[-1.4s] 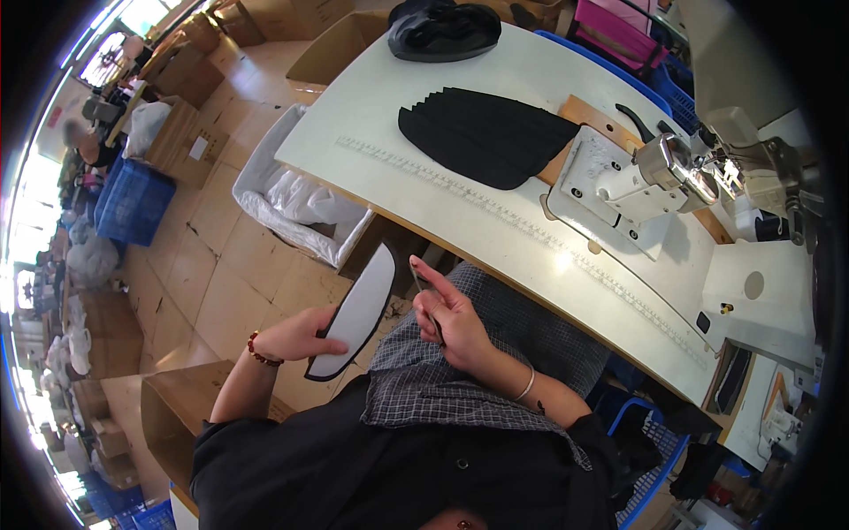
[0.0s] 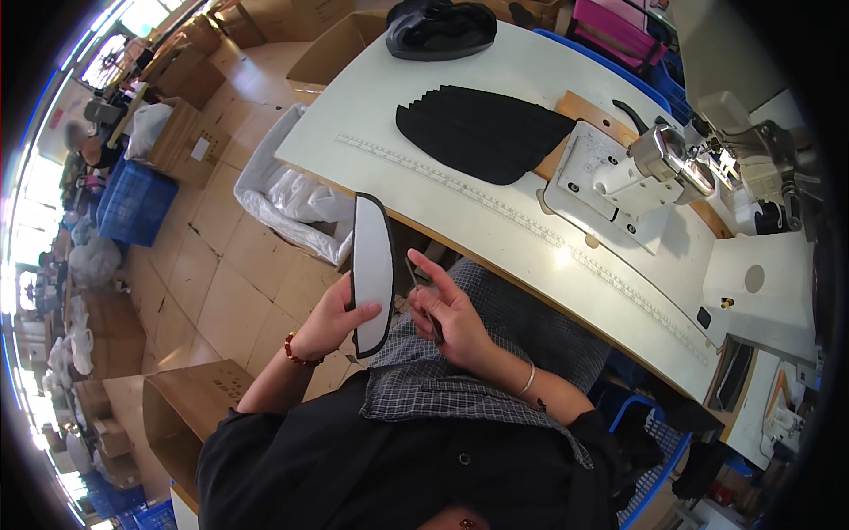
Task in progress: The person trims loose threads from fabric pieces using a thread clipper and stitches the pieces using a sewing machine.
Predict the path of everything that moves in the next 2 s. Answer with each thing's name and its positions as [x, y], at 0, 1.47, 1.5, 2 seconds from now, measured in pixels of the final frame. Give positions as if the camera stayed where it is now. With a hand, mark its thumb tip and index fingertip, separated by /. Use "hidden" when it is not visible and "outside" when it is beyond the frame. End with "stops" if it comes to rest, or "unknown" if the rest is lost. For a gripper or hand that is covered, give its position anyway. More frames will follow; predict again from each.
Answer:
left hand: [379, 306]/[382, 275] [347, 266]/[371, 242] [348, 265]/[372, 242] [367, 268]/[371, 253]
right hand: [422, 292]/[414, 257] [421, 287]/[407, 297] [421, 288]/[406, 297] [407, 303]/[400, 298]

